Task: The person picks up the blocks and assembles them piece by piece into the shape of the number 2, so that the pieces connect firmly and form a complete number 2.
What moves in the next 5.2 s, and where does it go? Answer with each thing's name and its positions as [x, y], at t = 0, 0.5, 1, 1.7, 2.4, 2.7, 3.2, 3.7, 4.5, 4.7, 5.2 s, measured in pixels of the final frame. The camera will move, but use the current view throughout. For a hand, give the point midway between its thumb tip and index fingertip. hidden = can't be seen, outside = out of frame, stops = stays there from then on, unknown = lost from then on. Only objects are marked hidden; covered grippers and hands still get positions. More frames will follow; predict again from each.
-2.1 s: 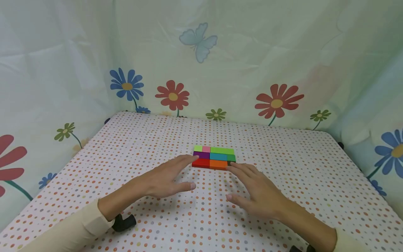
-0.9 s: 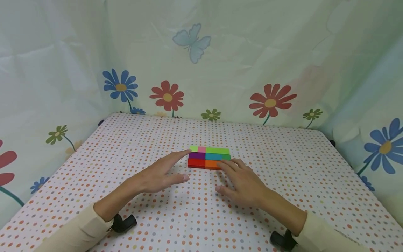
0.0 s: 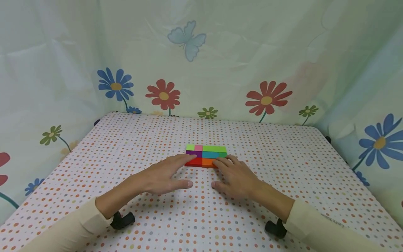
orange block: [210, 162] [210, 162] [210, 162] [209, 162] [210, 164] [210, 167] [211, 174] [215, 185] [217, 198] [218, 200] [219, 206]
right hand: [221, 173] [220, 170] [221, 162] [220, 162] [221, 164] [221, 168] [223, 174] [226, 186] [228, 200] [228, 202] [229, 208]

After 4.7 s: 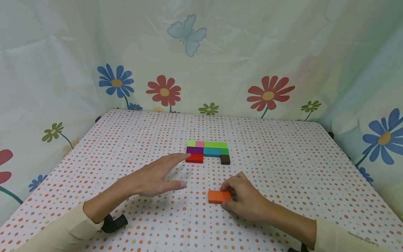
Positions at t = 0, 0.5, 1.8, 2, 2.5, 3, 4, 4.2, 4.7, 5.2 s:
orange block: [219, 197] [220, 202] [222, 210] stops
right hand: [229, 198] [230, 204] [229, 203] [227, 198] [224, 182] [224, 171] [231, 150] [231, 147] [226, 142] [228, 140]

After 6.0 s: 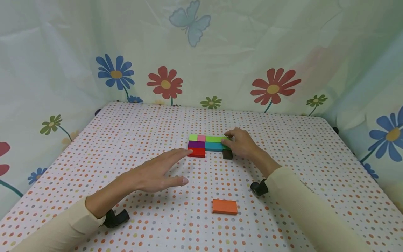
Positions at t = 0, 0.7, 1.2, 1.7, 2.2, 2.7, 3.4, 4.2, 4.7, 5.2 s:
long lime green block: [218, 139] [218, 139] [218, 138] [218, 138] [220, 137] [222, 140] [218, 148] [210, 163] [205, 173] [199, 183]
right hand: [232, 137] [233, 138] [232, 138] [232, 138] [234, 135] [236, 139] [233, 148] [225, 162] [220, 172] [213, 182]

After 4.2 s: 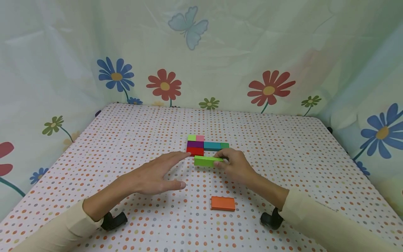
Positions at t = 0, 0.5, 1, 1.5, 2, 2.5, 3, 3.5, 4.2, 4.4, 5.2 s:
long lime green block: [208, 162] [203, 171] [198, 182] [196, 186] [195, 190] [195, 194] [196, 198] stops
right hand: [223, 161] [218, 170] [211, 180] [208, 185] [208, 190] [207, 192] [209, 196] [210, 197] [209, 187] [210, 182] [214, 157]

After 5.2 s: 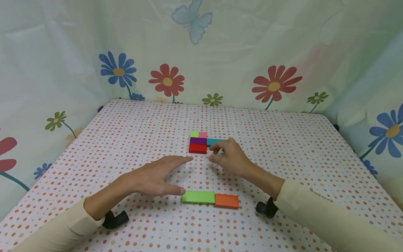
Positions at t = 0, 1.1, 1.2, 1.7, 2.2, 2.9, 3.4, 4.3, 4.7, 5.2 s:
teal block: [214, 142] [215, 143] [215, 143] [215, 146] [216, 150] [214, 158] [210, 163] [202, 173] [200, 178] [199, 181]
right hand: [217, 155] [226, 143] [226, 143] [225, 145] [226, 148] [225, 156] [220, 161] [212, 173] [210, 177] [208, 180]

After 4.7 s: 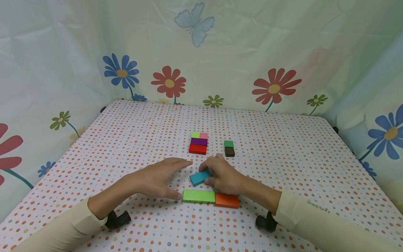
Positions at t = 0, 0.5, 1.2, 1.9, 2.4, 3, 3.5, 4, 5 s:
left hand: [196, 178] [197, 179] [196, 179] [197, 179] [196, 181] [203, 197] [206, 192] [205, 192] [204, 190]
right hand: [210, 177] [209, 180] [209, 182] [208, 183] [208, 182] [212, 162] [214, 150] [210, 149] [212, 153]

